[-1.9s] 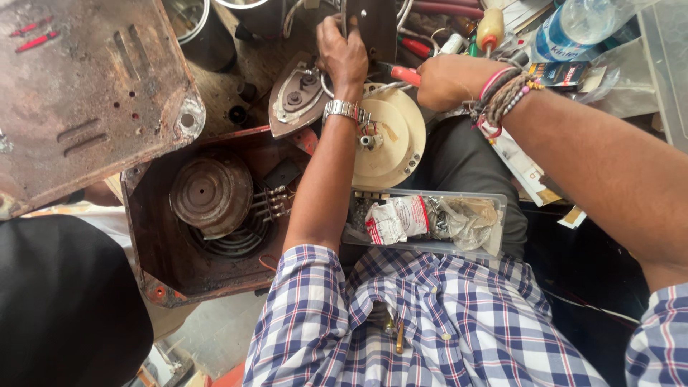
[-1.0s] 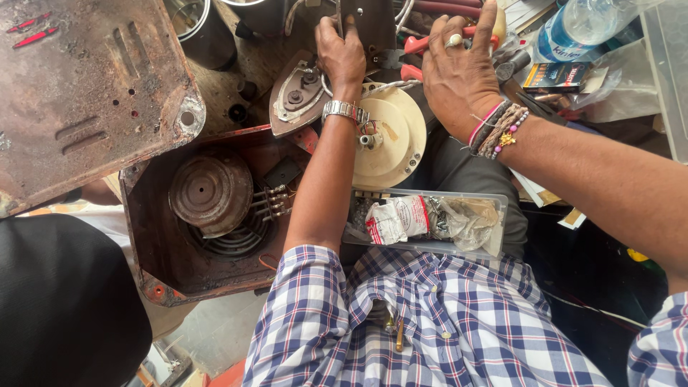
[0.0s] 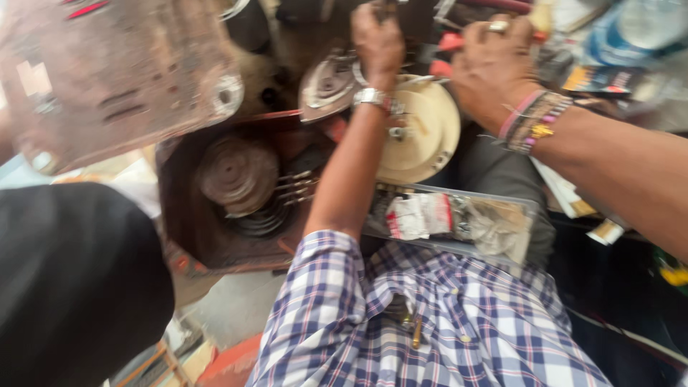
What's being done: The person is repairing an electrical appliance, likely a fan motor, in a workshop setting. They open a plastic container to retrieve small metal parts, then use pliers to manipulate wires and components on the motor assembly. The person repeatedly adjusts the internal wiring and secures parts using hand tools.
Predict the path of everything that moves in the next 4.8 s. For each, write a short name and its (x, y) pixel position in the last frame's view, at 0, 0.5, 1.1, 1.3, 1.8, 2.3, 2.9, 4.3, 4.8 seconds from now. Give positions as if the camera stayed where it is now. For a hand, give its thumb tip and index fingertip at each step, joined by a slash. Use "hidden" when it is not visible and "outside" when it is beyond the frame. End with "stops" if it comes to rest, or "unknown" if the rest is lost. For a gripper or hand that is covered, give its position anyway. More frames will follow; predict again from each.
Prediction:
red-handled pliers: (445, 55) (434, 49) (429, 50) (429, 50) (433, 53) (567, 162) (565, 167) (542, 163) (542, 163)
dark metal bracket plate: (409, 19) (390, 21) (389, 21) (387, 21) (387, 19) (389, 29) (381, 44) hidden hidden
left hand: (382, 8)/(374, 13) (368, 1)/(361, 17) (367, 3)/(362, 17) (366, 2)/(361, 17) (364, 4)/(358, 19) (365, 8)/(356, 19) (358, 15)/(353, 26) (375, 70)/(369, 78) unknown
right hand: (456, 70)/(474, 55) (457, 61)/(466, 35) (455, 66)/(462, 49) (451, 65)/(461, 56) (448, 72)/(456, 66) (578, 198)/(574, 173) (568, 212)/(580, 195) (462, 199)/(473, 207) (460, 230)/(470, 232)

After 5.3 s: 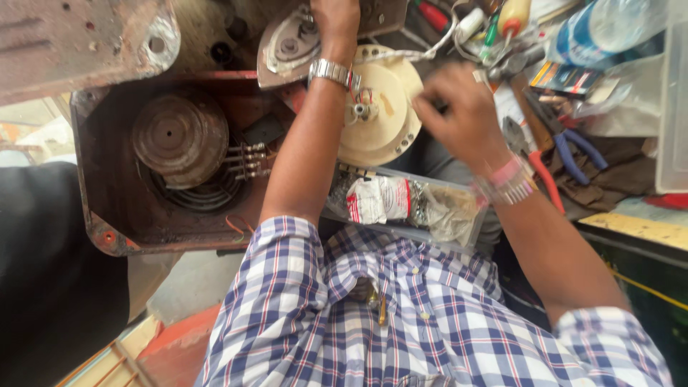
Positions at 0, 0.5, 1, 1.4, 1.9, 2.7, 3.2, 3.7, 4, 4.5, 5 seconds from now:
dark metal bracket plate: (378, 13) outside stops
right hand: (417, 106)/(425, 102) (368, 25)/(373, 21) (370, 24)/(376, 21) (370, 23)/(377, 22) (377, 28)/(376, 22) (386, 37)/(371, 27) (387, 36)/(374, 24) (387, 40)/(374, 26) (387, 38)/(375, 22) (389, 38)/(375, 26) (389, 39)/(374, 29)

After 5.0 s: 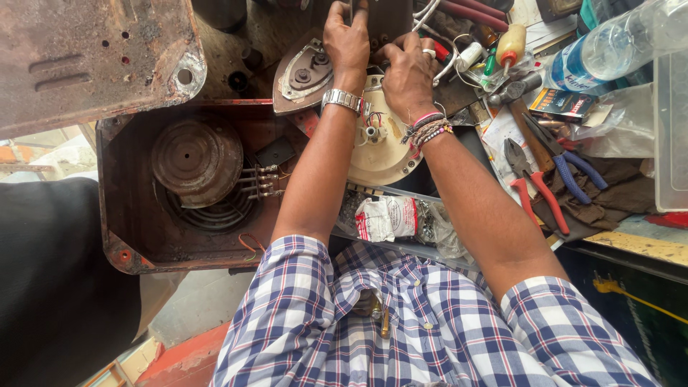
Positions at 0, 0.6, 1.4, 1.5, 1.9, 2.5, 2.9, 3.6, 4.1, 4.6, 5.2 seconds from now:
red-handled pliers: (529, 181) (529, 181) (529, 181) (529, 181) (529, 181) (529, 181) (529, 181) (529, 181) (534, 182) (525, 183) (419, 65)
right hand: (395, 68)/(381, 58) (396, 65)/(379, 48) (394, 69)/(377, 49) (392, 68)/(378, 49) (387, 64)/(380, 48) (371, 55)/(383, 52) (367, 55)/(382, 51) (371, 52)/(381, 52) (526, 204)/(543, 189) (527, 212)/(528, 200) (437, 82)/(442, 70)

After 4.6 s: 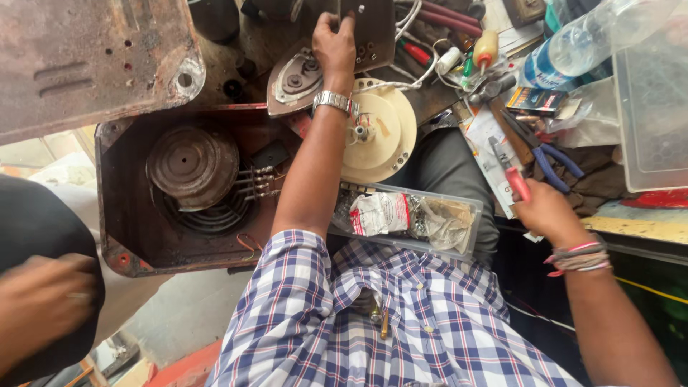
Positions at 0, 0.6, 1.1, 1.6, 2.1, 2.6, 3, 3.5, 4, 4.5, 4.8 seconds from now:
red-handled pliers: (513, 175) (403, 64) (397, 67) (387, 71) (404, 65) (397, 67) (374, 69) (398, 72) (400, 65) (392, 63) (392, 63)
right hand: (517, 204)/(517, 192) (421, 80)/(425, 68) (404, 85)/(415, 78) (401, 97)/(410, 100) (420, 79)/(426, 64) (406, 85)/(418, 77) (390, 87)/(398, 88) (416, 90)/(423, 81) (417, 81)/(427, 63) (409, 82)/(423, 60) (407, 80)/(424, 60)

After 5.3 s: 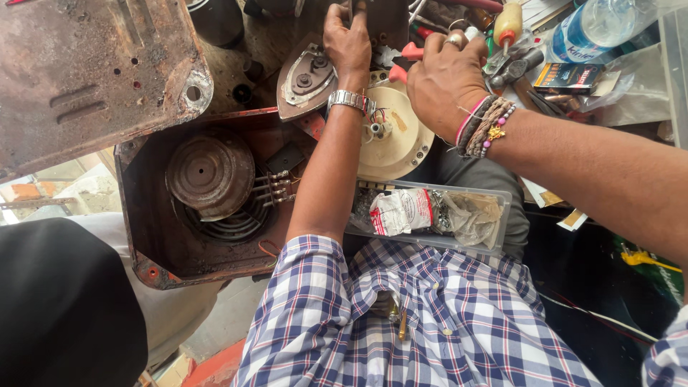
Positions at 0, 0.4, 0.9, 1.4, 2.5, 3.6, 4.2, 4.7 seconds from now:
red-handled pliers: (405, 62) (402, 63) (399, 65) (443, 79) (551, 167) stops
translucent plastic lid: (676, 75) (676, 75) (676, 75) (676, 75) (676, 75) hidden (517, 180) (455, 185)
dark metal bracket plate: (382, 22) (383, 22) (384, 26) (395, 28) (444, 64) stops
left hand: (359, 1)/(354, 18) outside/(354, 15) outside/(357, 14) outside/(352, 17) (382, 29)/(373, 31) (413, 253)/(408, 242) (383, 243)/(381, 224) (391, 247)/(386, 244)
right hand: (422, 78)/(436, 70) (406, 83)/(425, 77) (422, 89)/(430, 86) (461, 117)/(452, 80) (513, 210)/(525, 190) (673, 193)/outside (559, 189)/(576, 170) (487, 174)/(495, 154)

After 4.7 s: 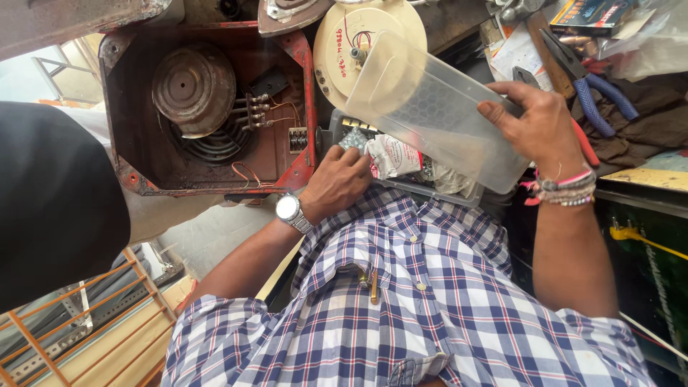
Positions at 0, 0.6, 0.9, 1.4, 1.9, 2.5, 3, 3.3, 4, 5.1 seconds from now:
clear plastic parts box: (406, 160) (406, 160) (406, 160) (406, 160) (406, 160) (406, 160) (406, 160) (420, 165) (441, 180) (461, 175)
translucent plastic lid: (439, 116) (418, 148) (426, 158) (483, 82) (418, 160) (423, 158) (419, 161) (420, 162) (440, 177) (463, 173)
left hand: (364, 182)/(360, 179) (366, 207)/(374, 195) (354, 165)/(351, 141) (373, 169)/(371, 139) (406, 211)/(420, 182) (400, 180)/(401, 140) (404, 161)/(396, 120) (401, 143)/(380, 135) (399, 141)/(378, 136) (398, 139)/(404, 134)
right hand: (479, 110)/(494, 90) (442, 125)/(445, 108) (449, 139)/(450, 121) (536, 69)/(523, 76) (447, 131)/(449, 122) (408, 168)/(412, 126) (413, 167)/(410, 133) (489, 155)/(508, 129) (495, 172)/(489, 156) (545, 187)/(509, 182)

